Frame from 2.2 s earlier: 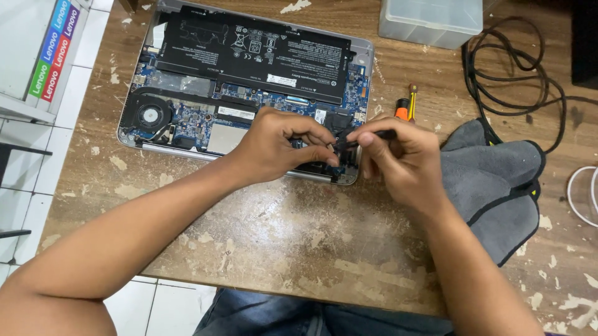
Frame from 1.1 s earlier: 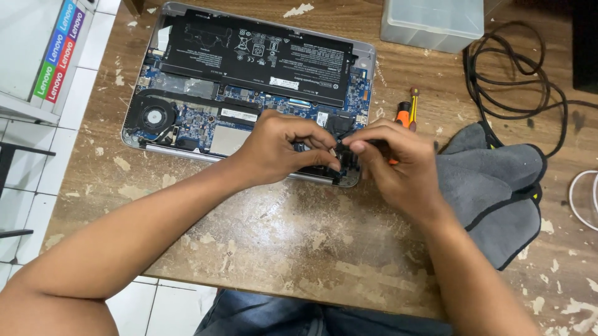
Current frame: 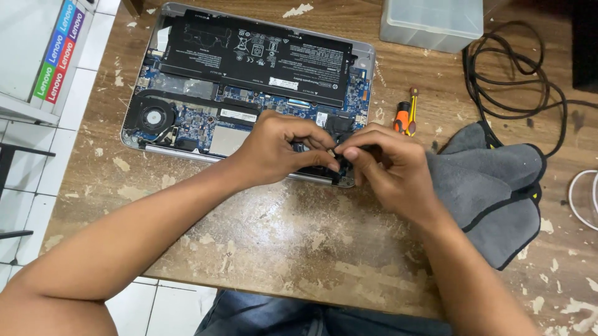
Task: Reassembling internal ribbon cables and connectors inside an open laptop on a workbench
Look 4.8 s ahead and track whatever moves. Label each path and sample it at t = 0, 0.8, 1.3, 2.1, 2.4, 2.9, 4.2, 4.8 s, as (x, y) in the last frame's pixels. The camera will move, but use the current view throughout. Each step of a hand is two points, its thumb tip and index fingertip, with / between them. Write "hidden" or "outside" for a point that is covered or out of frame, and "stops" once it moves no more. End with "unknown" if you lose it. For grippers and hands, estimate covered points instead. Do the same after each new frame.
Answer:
black tape strip: (363, 148) (371, 142) (368, 146) (363, 151) (363, 150) (367, 143) (363, 146) (374, 137)
right hand: (347, 149)/(342, 152) (361, 139)/(352, 142) (357, 144)/(347, 149) (344, 149)/(340, 153) (347, 149)/(342, 156) (358, 141)/(349, 147) (353, 143)/(346, 146) (359, 132)/(354, 133)

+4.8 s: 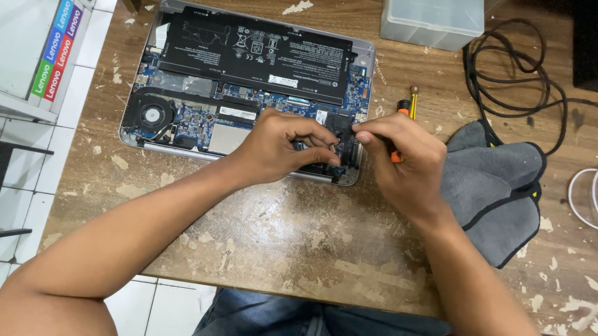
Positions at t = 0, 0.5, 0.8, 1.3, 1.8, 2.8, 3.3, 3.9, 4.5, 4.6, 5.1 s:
black tape strip: (374, 135) (379, 129) (349, 137) (343, 140) hidden hidden hidden (360, 137) (366, 138) (343, 144) (359, 142)
left hand: (338, 157)/(337, 147) (337, 157)/(337, 147) (338, 159)/(336, 146) (338, 158)/(338, 143) (338, 155)/(340, 141) (338, 153)/(339, 142) (339, 158)/(339, 148) (338, 155)/(339, 144) (330, 149)/(348, 125) (329, 152)/(344, 115) (330, 154)/(340, 113)
right hand: (358, 130)/(354, 131) (371, 120)/(362, 120) (352, 140)/(349, 138) (349, 140)/(343, 140) (342, 142)/(336, 143) (344, 142)/(337, 143) (343, 143)/(340, 148) (369, 132)/(360, 135) (367, 133)/(357, 136) (347, 140)/(342, 142) (343, 138)/(339, 140)

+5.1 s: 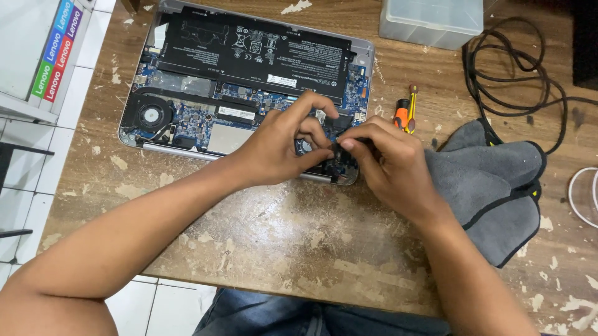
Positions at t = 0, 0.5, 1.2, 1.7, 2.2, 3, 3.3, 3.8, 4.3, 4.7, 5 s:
black tape strip: (359, 142) (345, 139) (360, 147) (358, 153) (357, 154) (366, 136) (368, 134) (363, 138) (367, 135) (361, 137) (359, 139)
thin black cable with metal connector: (335, 149) (336, 151) (335, 152) (332, 155) stops
right hand: (343, 137)/(338, 139) (350, 136)/(345, 136) (348, 140)/(341, 149) (337, 149)/(333, 154) (337, 149)/(333, 155) (357, 136)/(350, 141) (361, 135)/(352, 138) (349, 141)/(343, 146) (360, 136)/(352, 142) (350, 137)/(346, 143) (345, 136)/(343, 140)

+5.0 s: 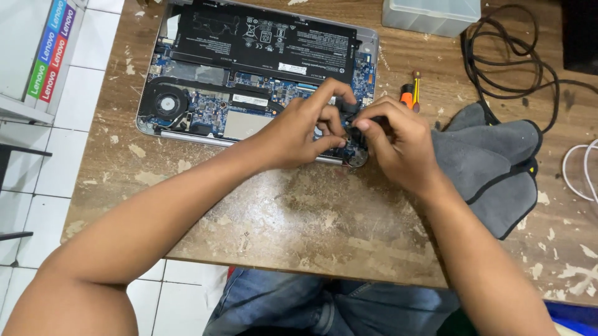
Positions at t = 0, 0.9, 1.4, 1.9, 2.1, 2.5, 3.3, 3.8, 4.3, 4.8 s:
black tape strip: (371, 120) (366, 126) (369, 129) (376, 125) (363, 137) (366, 133) (375, 127) (375, 130) (375, 131) (380, 126)
left hand: (340, 144)/(354, 104) (343, 146)/(359, 105) (343, 147)/(355, 103) (342, 145)/(354, 101) (341, 145)/(354, 99) (342, 145)/(353, 114) (350, 141)/(355, 123) (346, 140)/(352, 125) (349, 145)/(346, 126) (345, 143)/(351, 123)
right hand: (358, 118)/(356, 122) (352, 125)/(350, 128) (357, 126)/(355, 128) (363, 123)/(359, 123) (351, 133)/(346, 135) (353, 131)/(350, 131) (363, 125)/(361, 126) (360, 126)/(355, 130) (358, 129)/(353, 128) (365, 122)/(358, 121)

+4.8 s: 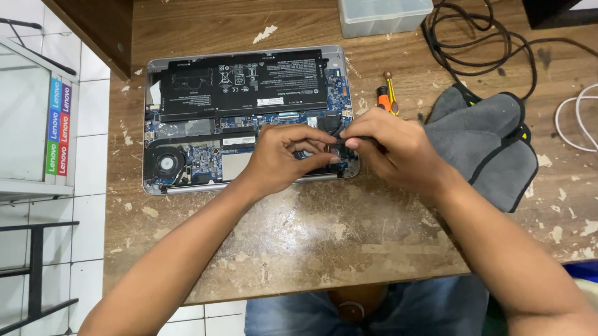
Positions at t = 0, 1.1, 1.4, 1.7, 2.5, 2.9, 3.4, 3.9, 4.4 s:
black tape strip: (361, 139) hidden hidden hidden (354, 152) (363, 139) (359, 151) hidden hidden
left hand: (334, 159)/(335, 140) (334, 158)/(334, 141) (336, 159)/(336, 143) (337, 152)/(335, 139) (338, 169)/(336, 153) (333, 158)/(337, 148) (333, 156)/(331, 153) stops
right hand: (345, 139)/(339, 138) (332, 152)/(330, 152) (342, 145)/(338, 148) (344, 143)/(342, 147) (343, 153)/(338, 161) (346, 138)/(344, 141) (340, 150)/(335, 154) (343, 143)/(339, 147) (341, 149)/(336, 154)

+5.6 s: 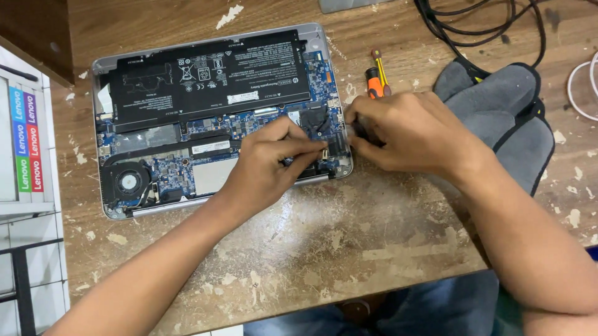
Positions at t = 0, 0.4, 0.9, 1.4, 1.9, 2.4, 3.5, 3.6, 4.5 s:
black tape strip: (366, 132) (348, 158) hidden hidden hidden hidden hidden hidden (366, 132)
thin black cable with metal connector: (326, 152) (322, 153) (334, 156) (341, 161) (343, 158) (346, 158) (348, 155) (347, 155) (335, 153)
left hand: (317, 149)/(325, 146) (319, 157)/(314, 140) (329, 159)/(335, 141) (330, 165)/(338, 152) (334, 165)/(342, 149) (339, 162)/(348, 145) (342, 164)/(347, 156) (341, 162)/(344, 155) (321, 153)/(325, 155)
right hand: (356, 143)/(365, 124) (334, 163)/(334, 156) (346, 161)/(340, 155) (361, 162)/(345, 161) (363, 156)/(344, 158) (361, 155)/(354, 160) (356, 152)/(355, 152) (354, 155)/(352, 154) (374, 120)/(382, 121)

